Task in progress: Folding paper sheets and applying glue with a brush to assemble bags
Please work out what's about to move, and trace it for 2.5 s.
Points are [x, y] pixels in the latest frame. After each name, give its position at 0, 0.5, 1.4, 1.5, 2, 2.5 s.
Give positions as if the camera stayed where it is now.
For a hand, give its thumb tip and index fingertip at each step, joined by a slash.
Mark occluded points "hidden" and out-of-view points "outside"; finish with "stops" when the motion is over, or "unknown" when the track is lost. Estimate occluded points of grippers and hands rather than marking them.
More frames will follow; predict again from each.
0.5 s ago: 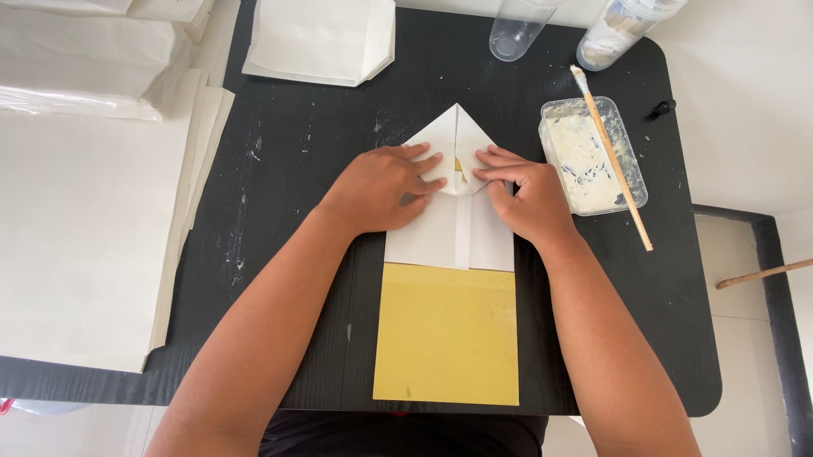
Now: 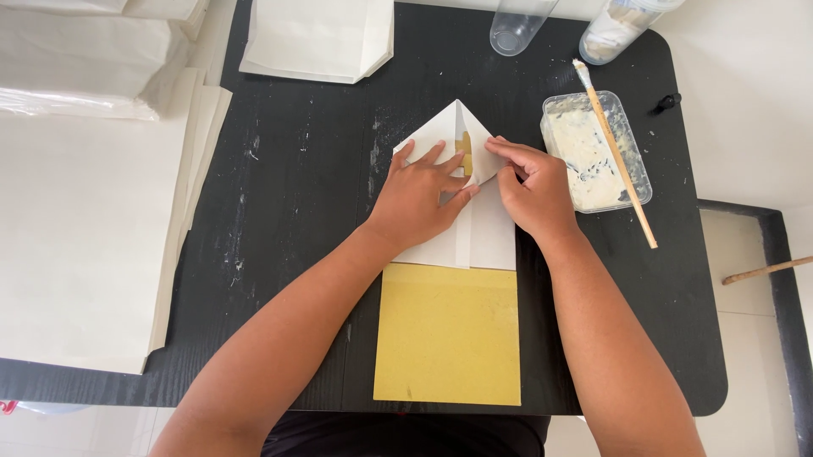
left hand: [477, 194]/[475, 180] [468, 201]/[476, 182] [458, 248]/[446, 204] [454, 245]/[447, 204] [450, 192]/[455, 150] [464, 202]/[466, 112]
right hand: [509, 171]/[485, 144] [501, 169]/[484, 142] [460, 187]/[464, 150] [457, 191]/[464, 150] [449, 212]/[467, 152] [455, 192]/[468, 148]

